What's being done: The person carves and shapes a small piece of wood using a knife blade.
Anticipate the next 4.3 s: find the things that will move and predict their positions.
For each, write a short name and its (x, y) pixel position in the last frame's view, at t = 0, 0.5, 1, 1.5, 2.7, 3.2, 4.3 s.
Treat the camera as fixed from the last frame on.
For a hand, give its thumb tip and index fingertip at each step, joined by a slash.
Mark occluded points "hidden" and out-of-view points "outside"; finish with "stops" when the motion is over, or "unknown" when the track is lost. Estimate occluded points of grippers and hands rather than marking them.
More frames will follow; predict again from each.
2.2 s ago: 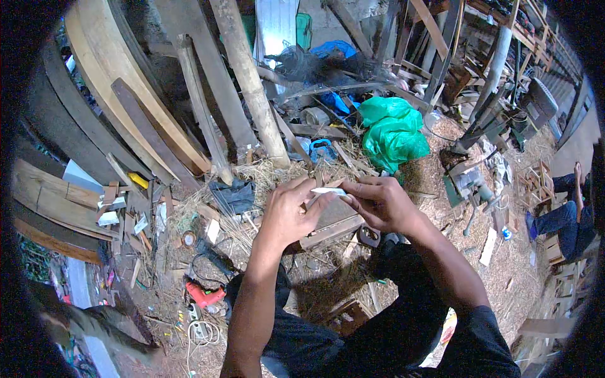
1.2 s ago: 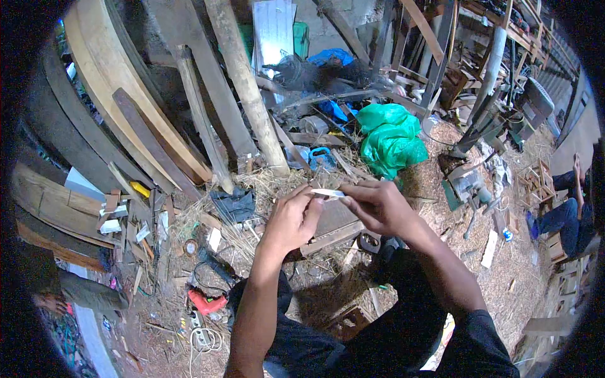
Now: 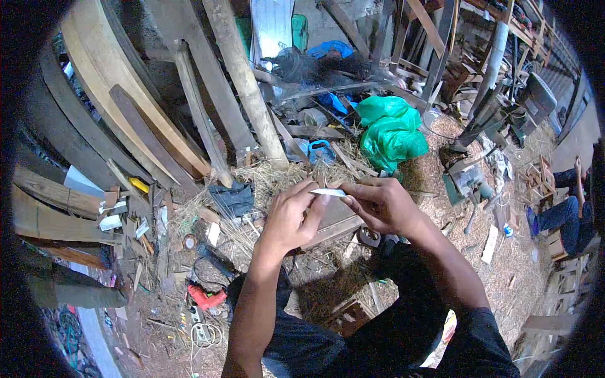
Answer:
steel carving knife: (333, 193) (363, 155) (328, 197) (331, 192) (327, 200) (353, 172) (344, 162)
small piece of wood: (321, 184) (331, 202) (319, 190) hidden (338, 196) (331, 193) (329, 196)
left hand: (326, 199)/(326, 193) (326, 215)/(328, 215) (318, 202)/(317, 203) (322, 210)/(320, 211) (337, 207)/(330, 208) (328, 205)/(326, 198) (328, 206)/(323, 208)
right hand: (351, 201)/(342, 187) (379, 172)/(372, 159) (348, 209)/(339, 193) (355, 197)/(347, 184) (345, 200)/(353, 198) (364, 177)/(370, 180) (351, 184)/(357, 188)

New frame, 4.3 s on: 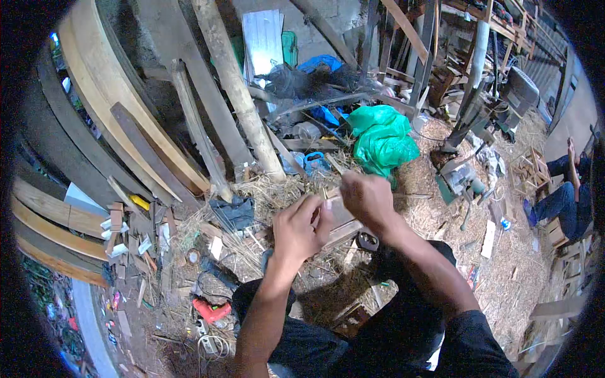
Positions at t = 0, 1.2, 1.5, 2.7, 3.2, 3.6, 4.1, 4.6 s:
steel carving knife: (337, 167) (326, 196) (319, 201) (320, 195) (318, 205) (341, 166) (317, 197) (323, 202)
small piece of wood: (325, 197) (318, 193) (323, 195) (299, 185) (301, 199) (296, 190) (309, 182) (336, 192)
left hand: (325, 205)/(321, 208) (314, 203)/(315, 203) (322, 205)/(322, 205) (306, 195)/(308, 197) (307, 206)/(303, 208) (303, 195)/(303, 202) (308, 189)/(309, 196) (329, 205)/(328, 203)
right hand: (345, 186)/(351, 189) (337, 197)/(346, 200) (334, 200)/(339, 199) (343, 208)/(332, 189) (347, 219)/(331, 198) (353, 178)/(350, 162) (331, 201)/(345, 198) (336, 203)/(349, 199)

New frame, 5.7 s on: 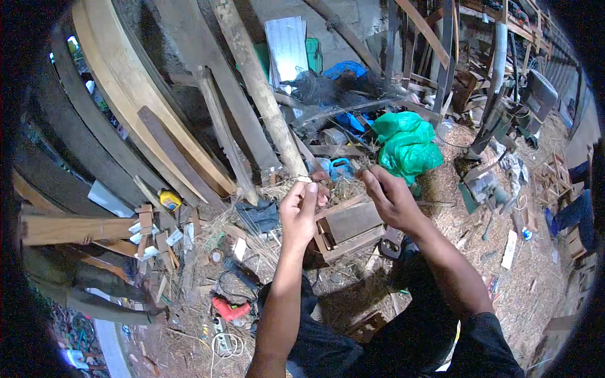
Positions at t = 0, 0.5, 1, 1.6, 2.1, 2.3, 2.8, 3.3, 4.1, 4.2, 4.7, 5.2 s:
steel carving knife: (359, 166) (338, 150) (335, 158) (344, 179) (342, 184) (346, 183) (338, 187) (335, 187) (334, 187) (335, 187) (332, 201) (333, 209)
small piece of wood: (304, 180) (306, 181) (297, 182) (314, 185) (315, 184) (324, 190) (341, 200) (341, 201) (317, 181) (315, 184) (314, 192) (317, 204)
left hand: (313, 185)/(321, 179) (312, 185)/(309, 178) (300, 189)/(305, 177) (306, 186)/(319, 177) (317, 196)/(315, 176) (326, 202)/(322, 182) (339, 211)/(335, 195) (337, 207)/(336, 192) (319, 185)/(327, 189) (316, 189)/(322, 196) (324, 203)/(324, 203) (326, 212)/(315, 224)
right hand: (366, 177)/(361, 179) (352, 167)/(352, 166) (350, 177)/(347, 178) (355, 191)/(357, 197) (356, 198)/(356, 200) (357, 195)/(356, 196) (352, 198)/(353, 200) (351, 199)/(356, 204) (360, 199)/(346, 180) (360, 201)/(347, 182) (370, 222)/(343, 198) (374, 227)/(343, 203)

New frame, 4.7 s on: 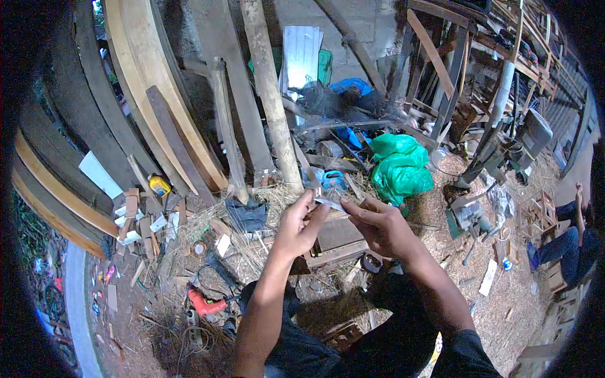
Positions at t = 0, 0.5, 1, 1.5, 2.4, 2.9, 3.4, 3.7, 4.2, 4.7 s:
steel carving knife: (332, 204) (332, 212) (354, 182) (330, 206) (335, 214) (338, 205) (344, 204) (342, 211) (374, 161) (332, 211)
small piece of wood: (317, 193) (317, 205) (305, 201) (323, 198) (336, 206) (342, 237) (339, 196) (340, 203) (334, 197) (326, 218)
left hand: (325, 205)/(325, 205) (325, 214)/(312, 224) (319, 198)/(307, 216) (334, 210)/(327, 209) (345, 217)/(335, 218) (350, 220)/(339, 231) (336, 204)/(342, 211) (347, 214)/(338, 216) (335, 204)/(340, 211) (335, 222)/(337, 224)
right hand: (364, 229)/(343, 203) (367, 234)/(343, 207) (371, 205)/(364, 181) (359, 229)/(343, 204) (366, 234)/(349, 209) (363, 215)/(356, 201) (364, 217)/(356, 202) (366, 226)/(356, 208) (383, 188)/(378, 176) (347, 222)/(339, 193)

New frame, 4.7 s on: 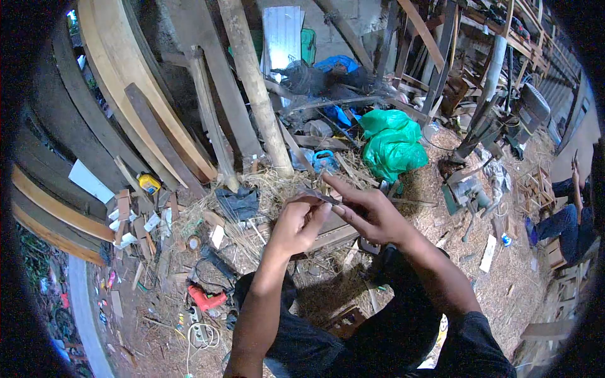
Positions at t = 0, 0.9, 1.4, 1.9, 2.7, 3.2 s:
steel carving knife: (321, 197) (325, 197) (351, 181) (347, 192) (342, 200) (342, 203)
small piece of wood: (316, 203) (330, 191) (333, 185) (328, 186) (320, 193) (320, 196)
left hand: (326, 207)/(329, 209) (330, 204)/(336, 208) (332, 190)/(339, 188) (333, 197)/(340, 191) (328, 198)/(324, 204) (336, 198)/(324, 208)
right hand: (339, 208)/(328, 176) (350, 214)/(337, 189) (372, 194)/(360, 177) (367, 202)/(358, 191) (363, 208)/(355, 195) (363, 212)/(356, 199)

